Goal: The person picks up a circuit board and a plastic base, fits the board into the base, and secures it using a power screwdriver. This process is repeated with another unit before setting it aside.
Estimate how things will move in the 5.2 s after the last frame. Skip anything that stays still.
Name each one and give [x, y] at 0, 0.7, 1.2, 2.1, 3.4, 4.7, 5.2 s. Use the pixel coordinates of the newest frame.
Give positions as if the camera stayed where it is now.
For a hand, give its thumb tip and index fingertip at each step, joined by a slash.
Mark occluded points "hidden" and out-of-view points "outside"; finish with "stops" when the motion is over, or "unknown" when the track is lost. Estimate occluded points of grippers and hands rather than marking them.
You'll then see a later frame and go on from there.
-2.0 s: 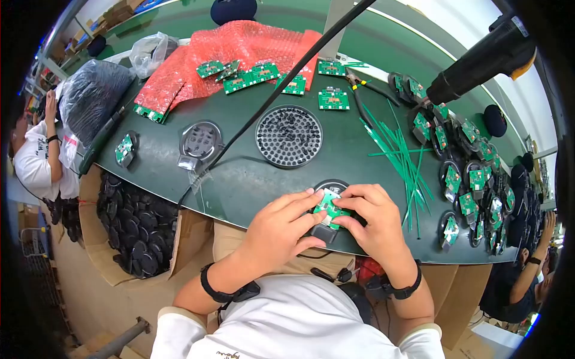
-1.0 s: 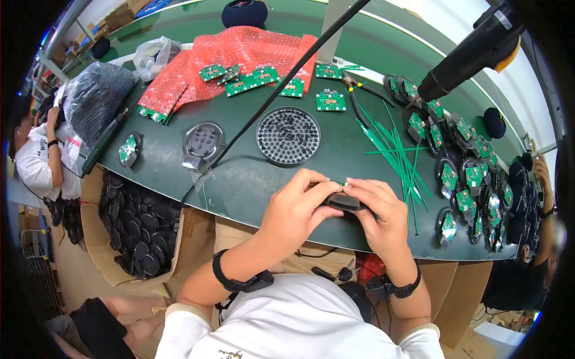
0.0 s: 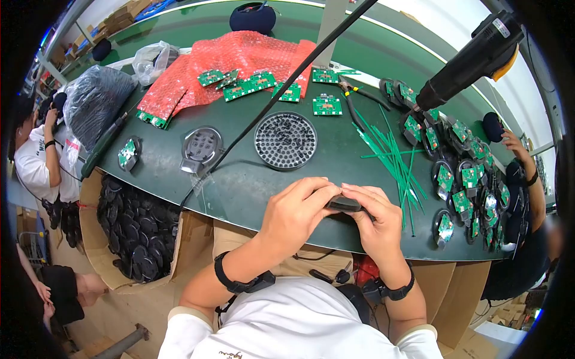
black and yellow power screwdriver: [471, 63] [471, 63] [471, 63] [471, 63] [492, 83] [422, 128] [425, 137]
green circuit board: hidden [336, 201] [329, 214] [331, 202] [334, 206] stops
round black plastic base: [343, 204] [335, 208] [329, 213] [331, 203] [332, 209] stops
left hand: [328, 206]/[335, 189] [312, 207]/[329, 198] [323, 253]/[326, 218] [326, 238]/[332, 205] [301, 151]/[298, 148] [321, 199]/[325, 188] [324, 203]/[324, 185]
right hand: [350, 208]/[344, 190] [349, 216]/[339, 199] [343, 233]/[336, 215] [340, 216]/[339, 202] [512, 111]/[458, 26] [358, 142]/[367, 111] [347, 148]/[363, 122]

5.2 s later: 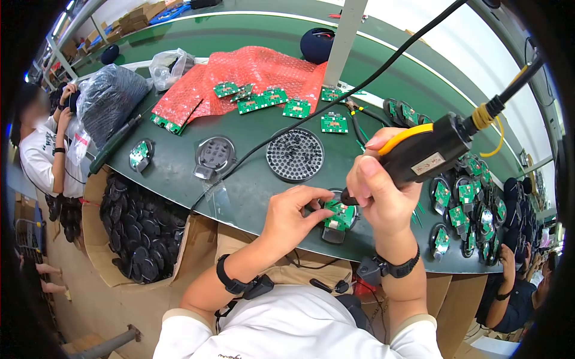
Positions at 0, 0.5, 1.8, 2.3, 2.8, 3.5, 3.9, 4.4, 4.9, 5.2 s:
black and yellow power screwdriver: [420, 154] [411, 162] [396, 166] [397, 170] [388, 168] [459, 73] stops
green circuit board: [340, 215] [339, 214] [339, 215] [338, 215] [337, 215] [344, 218] [358, 228] hidden hidden hidden
round black plastic base: [338, 218] [336, 216] [335, 217] [334, 217] [334, 218] [336, 224] [356, 238] [492, 234] hidden hidden
left hand: [329, 213]/[329, 197] [338, 246]/[336, 212] [337, 245]/[334, 214] [336, 244]/[334, 214] [335, 244]/[333, 214] [335, 228]/[337, 210] [344, 243]/[350, 224] [318, 220]/[326, 211] [319, 220]/[323, 214] [318, 222]/[322, 216]
right hand: [354, 163]/[369, 141] [350, 164]/[367, 147] [338, 171]/[352, 154] [337, 178]/[352, 165] [336, 174]/[349, 151] [384, 225]/[398, 198] [364, 244]/[372, 230] [491, 247]/[492, 250] [501, 236]/[501, 239] [503, 217]/[501, 216]

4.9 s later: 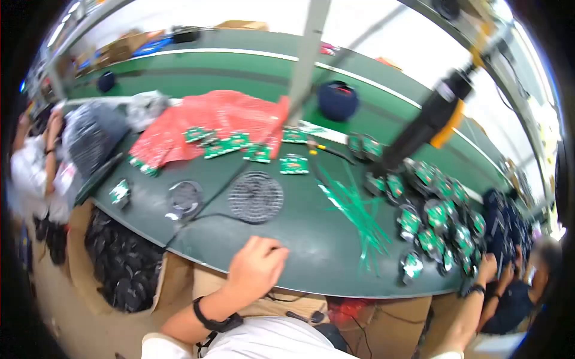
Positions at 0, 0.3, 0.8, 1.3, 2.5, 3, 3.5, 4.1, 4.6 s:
green circuit board: [294, 165] [294, 165] [294, 165] [320, 184] [302, 253] [301, 249] [295, 258] [300, 251] [304, 246]
round black plastic base: [184, 198] [184, 198] [186, 195] [255, 256] [292, 264] [291, 262] [296, 259] [308, 254] [306, 253]
left hand: [287, 257]/[291, 252] [286, 259]/[289, 254] [186, 212]/[176, 201] [252, 274]/[240, 259] [293, 265]/[295, 242] [291, 281]/[290, 242] [283, 280]/[293, 256] [292, 256]/[298, 242] [290, 255]/[299, 238]
right hand: [486, 255]/[486, 258] [484, 239]/[482, 237] [305, 215]/[305, 210] [330, 191]/[327, 182] [313, 250]/[312, 232] [312, 247]/[309, 237] [309, 258]/[303, 243] stops

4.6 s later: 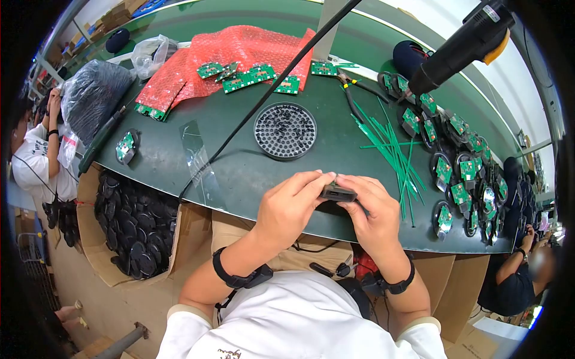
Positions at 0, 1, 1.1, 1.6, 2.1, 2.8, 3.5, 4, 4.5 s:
green circuit board: [336, 184] [328, 205] [329, 205] [325, 205] [327, 205] [340, 188] [336, 182] stops
round black plastic base: [338, 193] [327, 207] [328, 207] [325, 207] [327, 208] [337, 198] stops
left hand: [318, 196]/[330, 175] [316, 240]/[325, 209] [316, 239]/[325, 209] [309, 234]/[324, 209] [309, 229]/[320, 203] [315, 199]/[329, 184] [308, 194]/[327, 180] stops
right hand: [339, 202]/[340, 179] [344, 231]/[336, 204] [344, 221]/[337, 195] [334, 204]/[331, 195] [338, 207]/[331, 192] [347, 205]/[341, 180] [349, 197]/[341, 183] stops

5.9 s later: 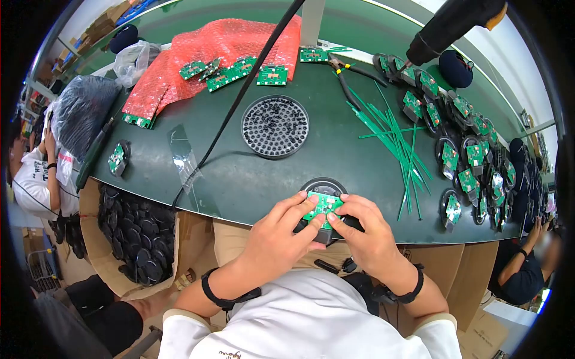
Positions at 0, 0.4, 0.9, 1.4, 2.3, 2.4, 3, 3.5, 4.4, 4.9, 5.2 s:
black and yellow power screwdriver: [452, 20] [452, 20] [452, 20] [491, 45] [444, 127] [442, 124] [434, 144] [412, 143] [392, 143] [382, 144] [408, 131]
green circuit board: [323, 209] [327, 201] stops
left hand: [316, 248]/[322, 216] [324, 240]/[327, 209] [315, 203]/[314, 181] [284, 126]/[278, 120] [316, 193]/[322, 180] [317, 193]/[323, 180] [321, 221]/[320, 191] [329, 239]/[325, 206] [328, 241]/[324, 208] [328, 240]/[326, 206] [319, 237]/[324, 206]
right hand: [344, 231]/[330, 217] [346, 221]/[336, 206] [482, 79]/[457, 30] unknown

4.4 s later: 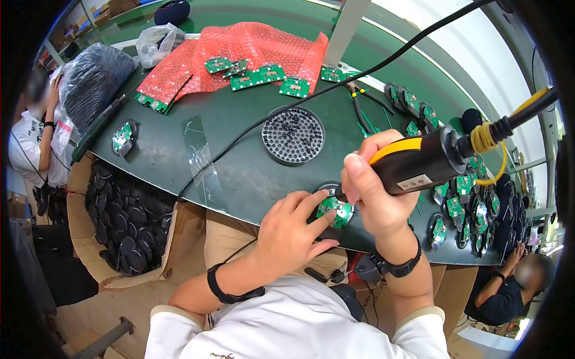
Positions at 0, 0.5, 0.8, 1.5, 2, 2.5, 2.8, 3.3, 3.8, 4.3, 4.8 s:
black and yellow power screwdriver: [411, 163] [405, 163] [427, 156] [489, 98] [483, 78] stops
green circuit board: [335, 211] [336, 211] [336, 210] [344, 202] [373, 227] hidden hidden hidden hidden hidden hidden
round black plastic base: [332, 210] [333, 210] [333, 213] [337, 209] [370, 240] hidden hidden hidden hidden hidden hidden
left hand: [331, 246]/[332, 216] [331, 246]/[335, 214] [323, 243]/[333, 214] [329, 224]/[337, 201] [367, 250]/[370, 223] [338, 213]/[340, 208] [321, 223]/[323, 214] [119, 201]/[118, 198] [135, 209]/[134, 207] [129, 211]/[130, 212] [87, 213]/[88, 213]
right hand: [341, 160]/[360, 160] [334, 164]/[356, 158] [369, 154]/[381, 127] [456, 99]/[464, 80] [374, 243]/[382, 229] [499, 237]/[501, 237] [494, 223]/[498, 225] [427, 235]/[429, 229] [326, 178]/[327, 173] [319, 138]/[324, 122] [325, 137]/[325, 121]

